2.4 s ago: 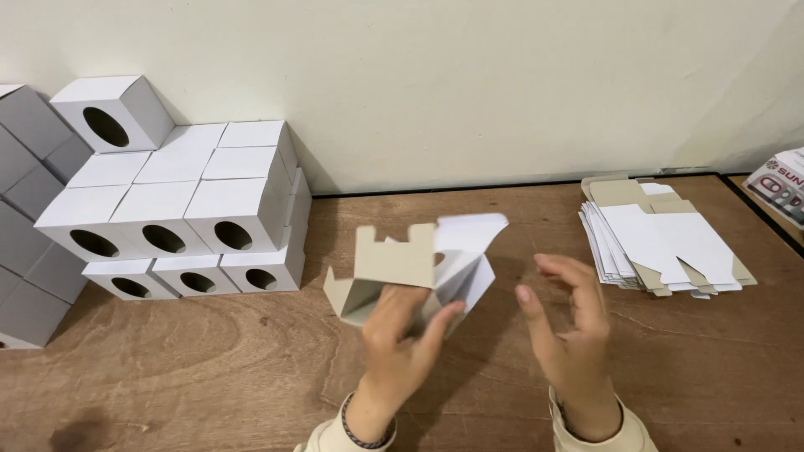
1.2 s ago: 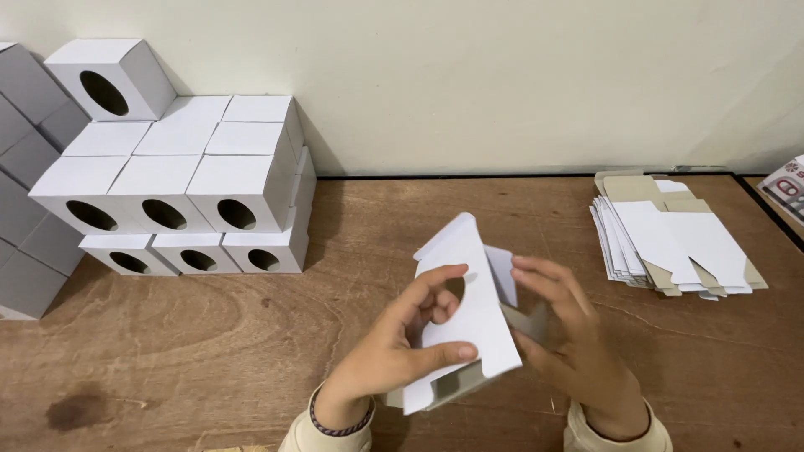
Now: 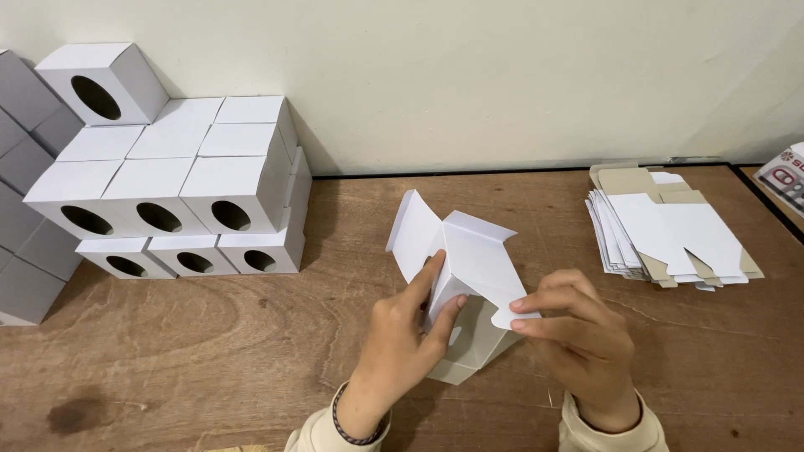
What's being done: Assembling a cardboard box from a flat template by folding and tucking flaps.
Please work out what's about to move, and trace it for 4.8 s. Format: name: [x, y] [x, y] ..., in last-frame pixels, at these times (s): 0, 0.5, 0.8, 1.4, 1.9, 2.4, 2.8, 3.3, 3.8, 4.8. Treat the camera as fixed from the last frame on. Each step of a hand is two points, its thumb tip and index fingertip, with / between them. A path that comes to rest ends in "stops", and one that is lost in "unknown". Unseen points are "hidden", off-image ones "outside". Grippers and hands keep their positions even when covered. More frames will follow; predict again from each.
white cardboard box with round window: [462, 286] [464, 275] [465, 296] [465, 279] [474, 287] [474, 280] [460, 303] [474, 279] [490, 279] [467, 313]
left hand: [460, 303]/[444, 255] [432, 290]/[439, 249] [439, 286]/[441, 264] [475, 299]/[469, 277] [429, 315]/[436, 310] [453, 307]/[447, 288] [457, 295]/[461, 282] [453, 305]/[457, 259] [450, 286]/[440, 253] [477, 321]/[484, 293]
right hand: [526, 323]/[515, 330] [522, 317]/[510, 326] [516, 326]/[500, 336] [506, 287]/[515, 284] [497, 285]/[515, 265] [512, 274]/[514, 281] [481, 293]/[475, 291] [514, 277]/[521, 286] [523, 300]/[547, 275] [501, 317]/[491, 324]

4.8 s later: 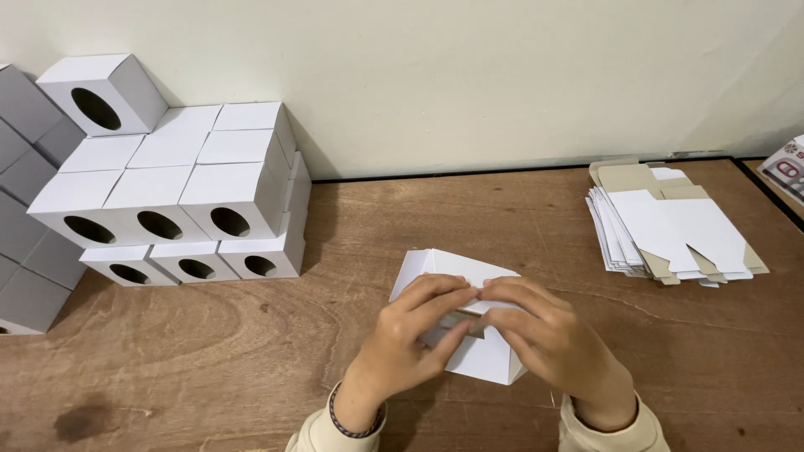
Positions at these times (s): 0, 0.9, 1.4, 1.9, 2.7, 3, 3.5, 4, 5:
white cardboard box with round window: [462, 314] [458, 313] [458, 270] [513, 275] [495, 274] [493, 282] [475, 275] [470, 290] [466, 274]
left hand: [472, 321]/[478, 293] [436, 308]/[446, 310] [416, 300]/[417, 285] [478, 329]/[456, 311] [463, 323]/[472, 295] [467, 318]/[469, 292] [446, 305]/[463, 303] [456, 299]/[458, 304] [445, 311]/[450, 294]
right hand: [497, 318]/[487, 325] [499, 296]/[503, 303] [481, 327]/[527, 250] [564, 293]/[542, 282] [495, 318]/[507, 303] [503, 313]/[501, 300] [489, 317]/[485, 313] [487, 301]/[493, 307] [500, 278]/[493, 277]

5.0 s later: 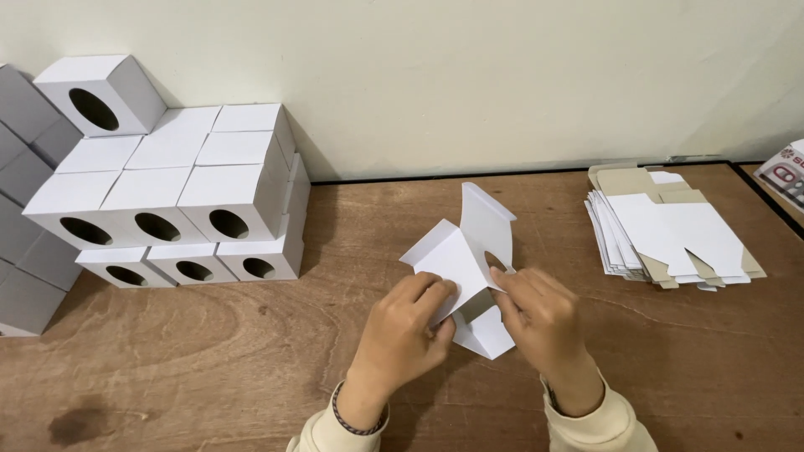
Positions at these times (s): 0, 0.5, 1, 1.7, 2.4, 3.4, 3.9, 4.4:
white cardboard box with round window: [467, 276] [462, 298] [461, 261] [501, 251] [450, 272] [454, 277] [474, 296] [473, 301]
left hand: [446, 313]/[451, 296] [440, 308]/[449, 291] [420, 284]/[421, 280] [450, 330]/[432, 259] [423, 340]/[462, 361] [433, 373]/[441, 333] [474, 372]/[442, 267] [454, 397]/[447, 298]
right hand: [501, 281]/[494, 279] [490, 301]/[466, 275] [507, 281]/[512, 300] [502, 319]/[562, 262] [485, 365]/[503, 317] [482, 396]/[506, 323] [467, 378]/[527, 365] [551, 382]/[520, 310]

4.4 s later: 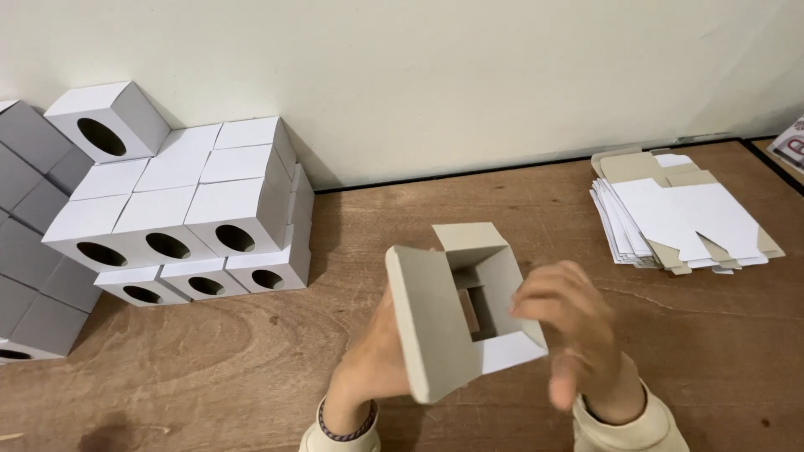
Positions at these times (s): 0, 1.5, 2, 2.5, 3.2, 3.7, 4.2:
white cardboard box with round window: [471, 308] [470, 382] [457, 381] [456, 371] [447, 351] [450, 284] [475, 265]
left hand: [458, 405]/[444, 306] [430, 444]/[489, 367] [416, 437]/[466, 366] [414, 427]/[457, 356] [407, 399]/[396, 296] [404, 303]/[414, 258] [456, 334]/[425, 292]
right hand: [547, 386]/[516, 314] [500, 342]/[502, 342] [495, 326]/[482, 326] [518, 321]/[504, 327] [505, 316]/[498, 271] [481, 362]/[503, 253] [485, 322]/[500, 288]

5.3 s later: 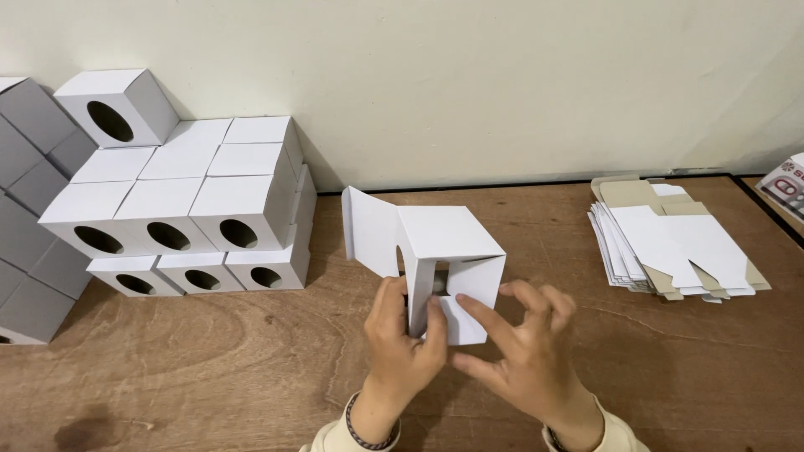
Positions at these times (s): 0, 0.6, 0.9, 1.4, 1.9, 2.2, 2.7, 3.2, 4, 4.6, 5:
white cardboard box with round window: [446, 266] [464, 264] [481, 262] [434, 274] [463, 287] [476, 304] [468, 317] [471, 325] [493, 339] [502, 319] [508, 312]
left hand: [429, 298]/[433, 293] [454, 331]/[461, 314] [444, 324]/[452, 304] [410, 296]/[416, 291] [449, 319]/[449, 307] [465, 338]/[456, 329] [462, 310]/[440, 328] [487, 361]/[463, 319] [450, 334]/[453, 311] [464, 311]/[459, 324] [474, 320]/[481, 305]
right hand: [449, 355]/[467, 299] [462, 346]/[495, 337] [477, 347]/[491, 322] [469, 412]/[458, 371] [482, 314]/[503, 294] [500, 310]/[513, 287] [526, 296]/[541, 274] [496, 335]/[495, 287] [530, 314]/[523, 299] [540, 284]/[538, 275] [529, 281]/[525, 270]

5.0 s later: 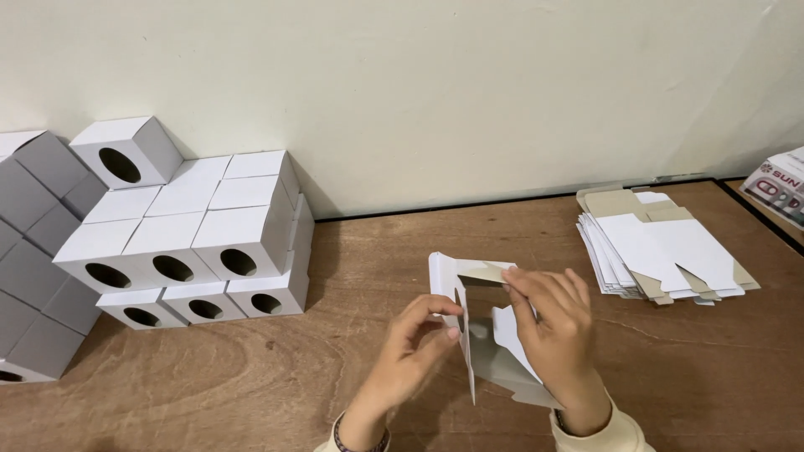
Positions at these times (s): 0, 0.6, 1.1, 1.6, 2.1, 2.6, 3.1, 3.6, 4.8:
white cardboard box with round window: [490, 320] [444, 322] [442, 296] [432, 306] [454, 294] [461, 336] [441, 334] [422, 330] [445, 352]
left hand: [457, 329]/[464, 315] [441, 316]/[430, 284] [412, 327]/[387, 284] [427, 345]/[395, 297] [452, 336]/[419, 272] [440, 335]/[430, 277] [417, 335]/[396, 273] [405, 337]/[387, 275] [420, 353]/[416, 298]
right hand: [509, 289]/[504, 280] [477, 336]/[461, 298] [521, 290]/[527, 265] [490, 331]/[469, 306] [499, 317]/[511, 335] [510, 319]/[522, 307] [487, 339]/[464, 342] [489, 333]/[453, 337] [482, 347]/[478, 312]

